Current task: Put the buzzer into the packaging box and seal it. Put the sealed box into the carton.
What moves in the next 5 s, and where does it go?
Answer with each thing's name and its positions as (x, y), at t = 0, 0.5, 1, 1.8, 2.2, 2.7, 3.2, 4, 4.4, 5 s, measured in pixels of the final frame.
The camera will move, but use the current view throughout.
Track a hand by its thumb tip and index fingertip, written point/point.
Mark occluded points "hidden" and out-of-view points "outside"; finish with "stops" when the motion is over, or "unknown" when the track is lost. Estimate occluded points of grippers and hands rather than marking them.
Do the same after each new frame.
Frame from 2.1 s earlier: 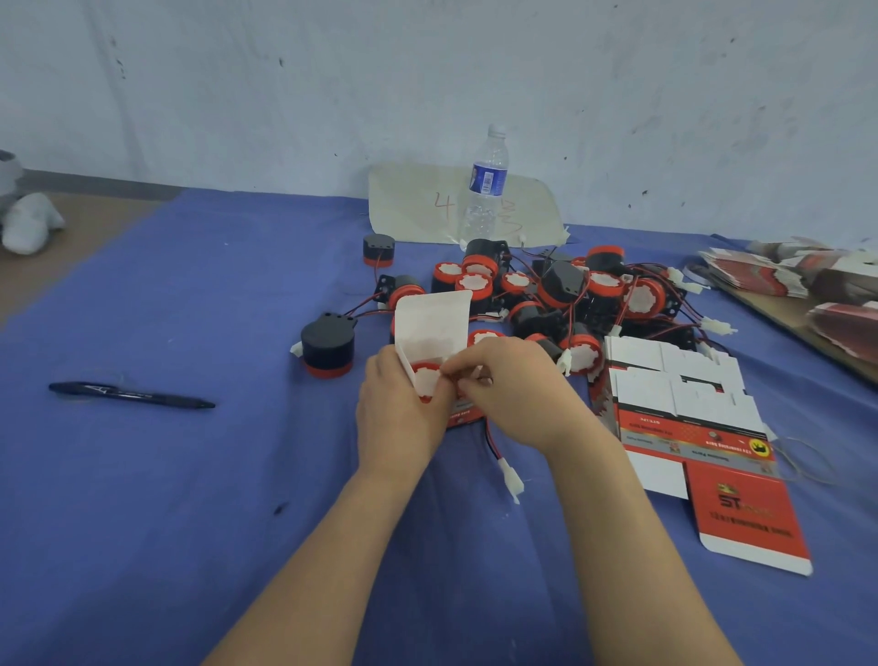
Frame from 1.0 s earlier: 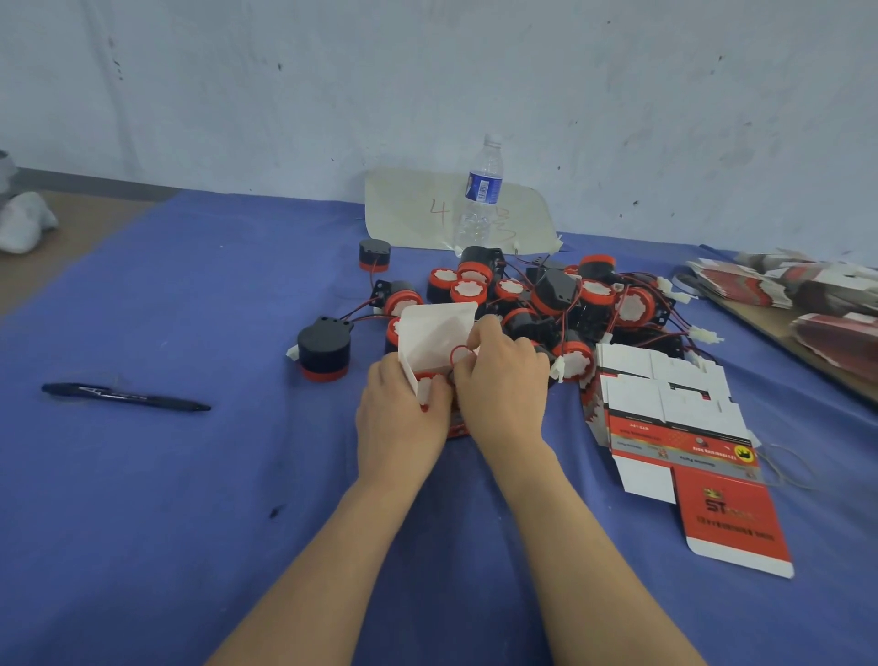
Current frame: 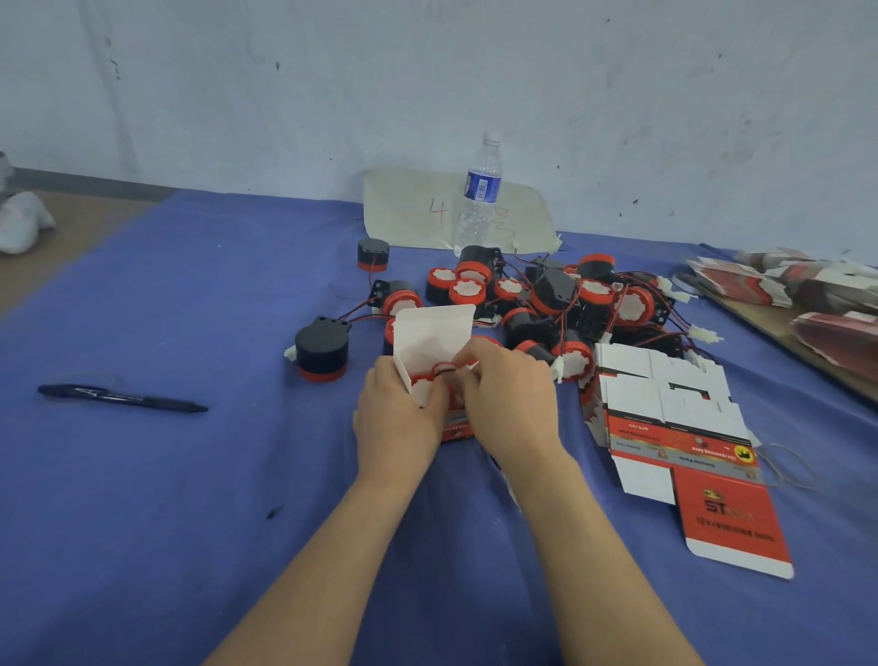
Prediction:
red packaging box: (442, 395) (442, 396) (445, 398) (444, 396) (439, 395) (432, 404) (442, 405) (436, 402) (730, 258) hidden
left hand: (441, 371)/(412, 368) (445, 374)/(416, 374) (418, 374)/(423, 350) (402, 366)/(389, 347) (403, 371)/(406, 322) (394, 391)/(421, 373) (444, 393)/(447, 352) (414, 381)/(413, 372) (695, 239)/(698, 198) outside
right hand: (466, 359)/(455, 352) (470, 374)/(453, 378) (471, 377)/(444, 375) (484, 345)/(474, 345) (458, 354)/(459, 341) (434, 420)/(419, 368) (447, 398)/(432, 363) (442, 391)/(449, 381) (766, 251)/(815, 199) unknown

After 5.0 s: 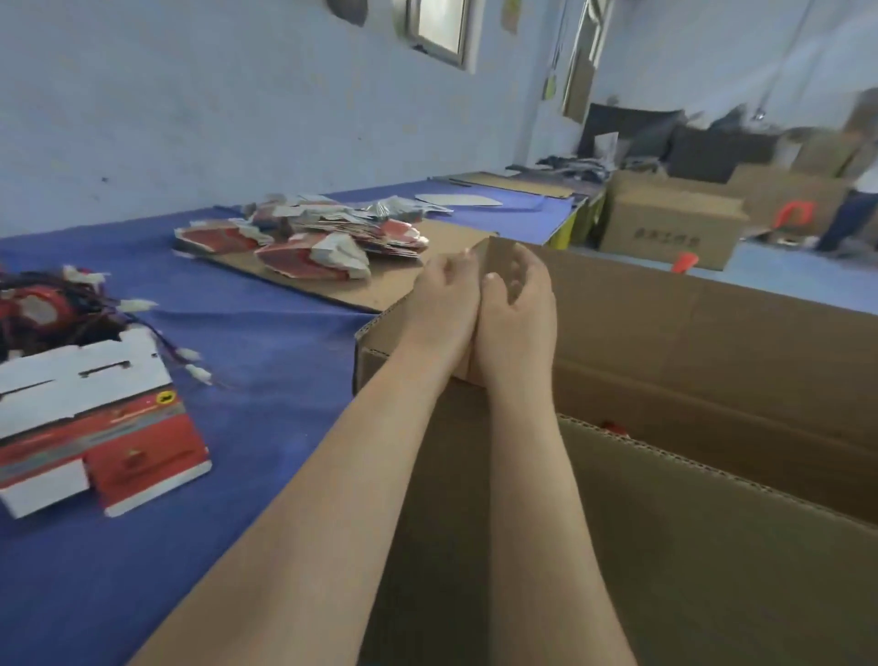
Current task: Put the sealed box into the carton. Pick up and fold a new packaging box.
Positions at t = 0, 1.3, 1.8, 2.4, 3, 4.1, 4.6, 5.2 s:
red packaging box: (93, 426) (93, 426) (72, 423) outside outside outside outside outside
left hand: (466, 249)/(474, 264) outside (25, 445)/(43, 419) outside outside outside outside outside
right hand: (495, 273)/(518, 241) outside (103, 414)/(137, 383) outside outside outside outside outside

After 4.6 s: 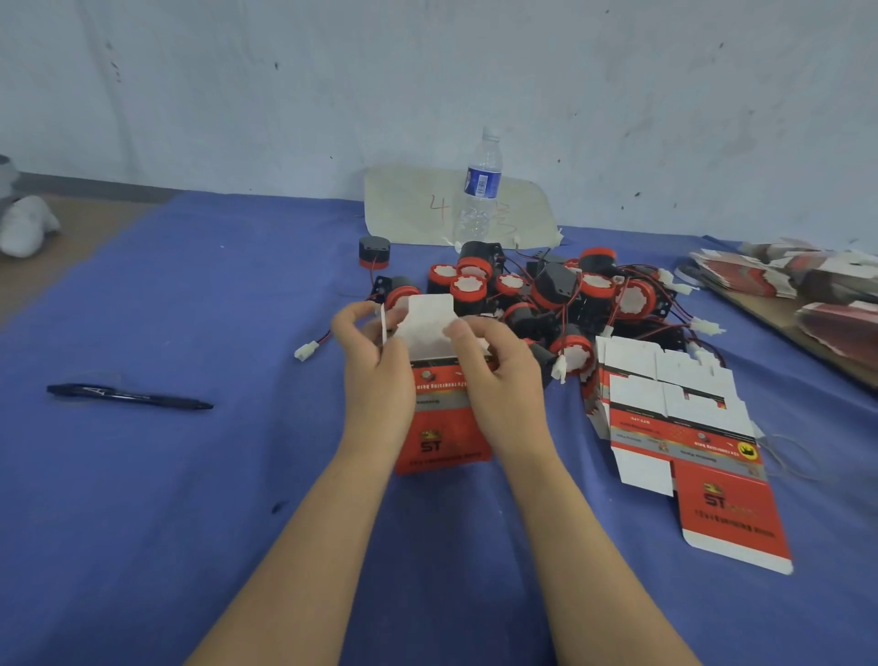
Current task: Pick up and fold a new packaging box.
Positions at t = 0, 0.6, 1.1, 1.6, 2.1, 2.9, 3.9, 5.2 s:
red packaging box: (439, 382) (444, 392) (468, 412) (485, 422) (483, 397) (475, 394) (448, 341) (447, 387)
left hand: (393, 334)/(389, 300) (401, 324)/(420, 324) (428, 322)/(436, 331) (446, 329)/(459, 341) (459, 327)/(459, 312) (413, 320)/(450, 305) (421, 332)/(424, 309) (378, 357)/(401, 334)
right hand: (457, 321)/(441, 333) (466, 327)/(469, 328) (455, 373)/(441, 348) (464, 391)/(450, 363) (472, 362)/(461, 340) (456, 380)/(446, 358) (514, 286)/(447, 310) (501, 347)/(482, 353)

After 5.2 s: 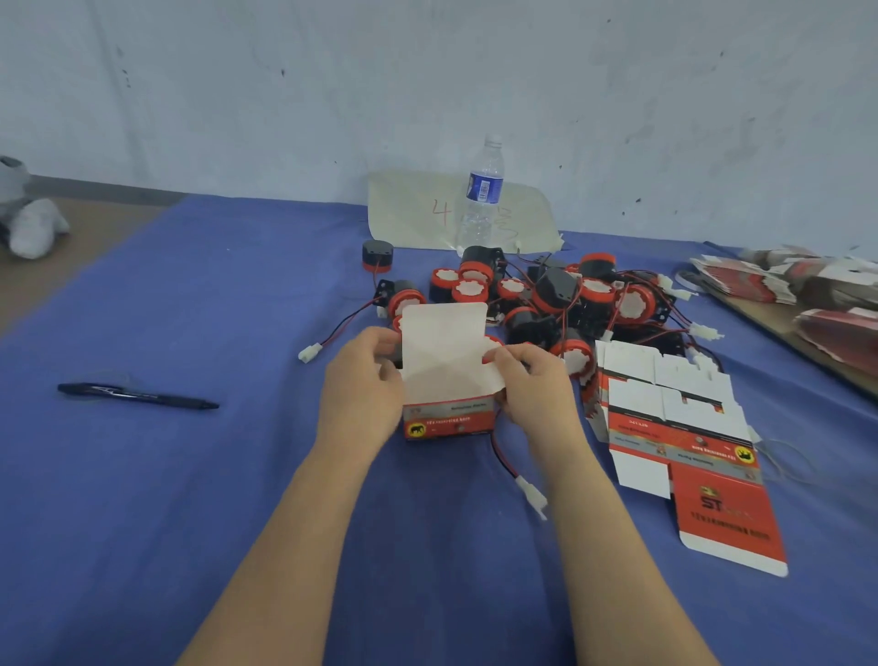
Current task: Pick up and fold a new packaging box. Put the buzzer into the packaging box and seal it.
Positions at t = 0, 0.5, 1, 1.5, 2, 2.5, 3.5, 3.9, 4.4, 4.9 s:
red packaging box: (449, 389) (440, 397) (442, 401) (410, 359) (410, 370) (309, 336) (400, 304) (434, 372) (438, 371) (442, 374)
red and black wired buzzer: (491, 346) (491, 346) (491, 346) (491, 346) (491, 346) (481, 351) (614, 229) (477, 327) (434, 379) (431, 380)
left hand: (381, 358)/(404, 336) (413, 305)/(416, 375) (413, 337)/(419, 323) (342, 303)/(390, 316) (371, 315)/(415, 319) (212, 323)/(274, 294) (363, 283)/(392, 292) (474, 403)/(439, 360) (448, 403)/(433, 354) (438, 371)/(412, 354)
right hand: (502, 350)/(483, 355) (478, 357)/(471, 385) (464, 346)/(476, 372) (464, 314)/(438, 353) (450, 344)/(432, 379) (454, 376)/(480, 326) (584, 221)/(636, 219) (440, 338)/(484, 294) (428, 365)/(446, 365) (524, 354)/(515, 347)

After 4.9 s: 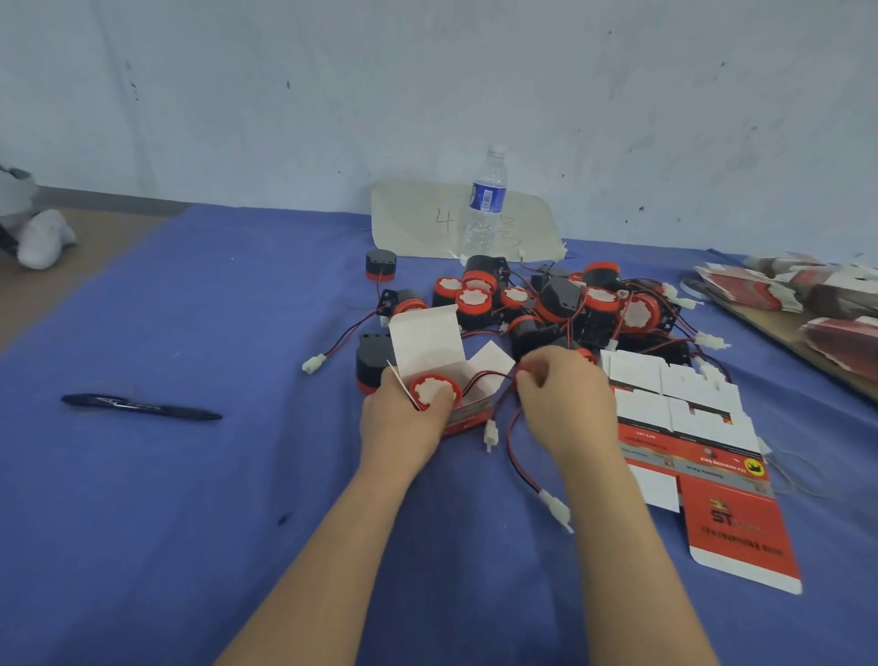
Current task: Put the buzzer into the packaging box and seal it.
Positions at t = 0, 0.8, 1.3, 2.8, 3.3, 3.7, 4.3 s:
left hand: (441, 382)/(415, 364) (450, 383)/(427, 357) (449, 382)/(423, 357) (452, 387)/(430, 363) (469, 384)/(430, 370) (463, 386)/(429, 377) (455, 386)/(429, 374)
right hand: (528, 365)/(519, 358) (474, 361)/(479, 351) (486, 364)/(468, 349) (486, 356)/(479, 356) (493, 360)/(487, 363) (479, 383)/(468, 395) (487, 378)/(483, 384)

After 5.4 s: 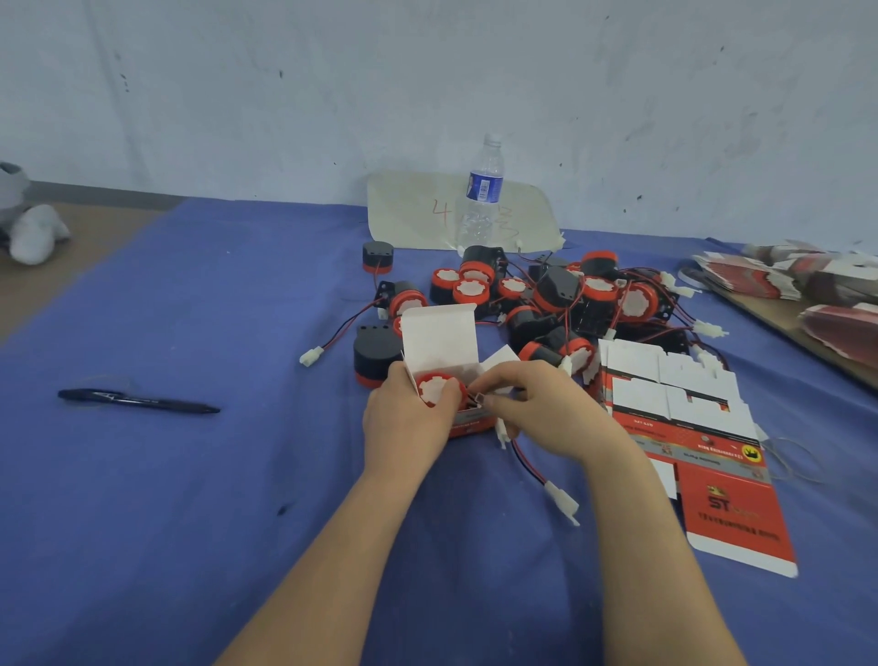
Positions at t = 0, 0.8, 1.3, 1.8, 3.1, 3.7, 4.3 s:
red packaging box: (450, 387) (451, 388) (444, 379) (433, 354) (447, 381) (443, 385) (438, 384)
red and black wired buzzer: (438, 391) (438, 392) (429, 377) (435, 364) hidden hidden hidden
left hand: (451, 379)/(425, 367) (452, 379)/(424, 367) (443, 365)/(405, 343) (408, 366)/(406, 343) (443, 386)/(447, 352) (429, 379)/(445, 361) (421, 369)/(388, 328)
right hand: (482, 391)/(464, 391) (463, 387)/(478, 411) (450, 393)/(454, 404) (443, 389)/(433, 353) (458, 390)/(456, 351) (468, 382)/(455, 370) (472, 376)/(454, 367)

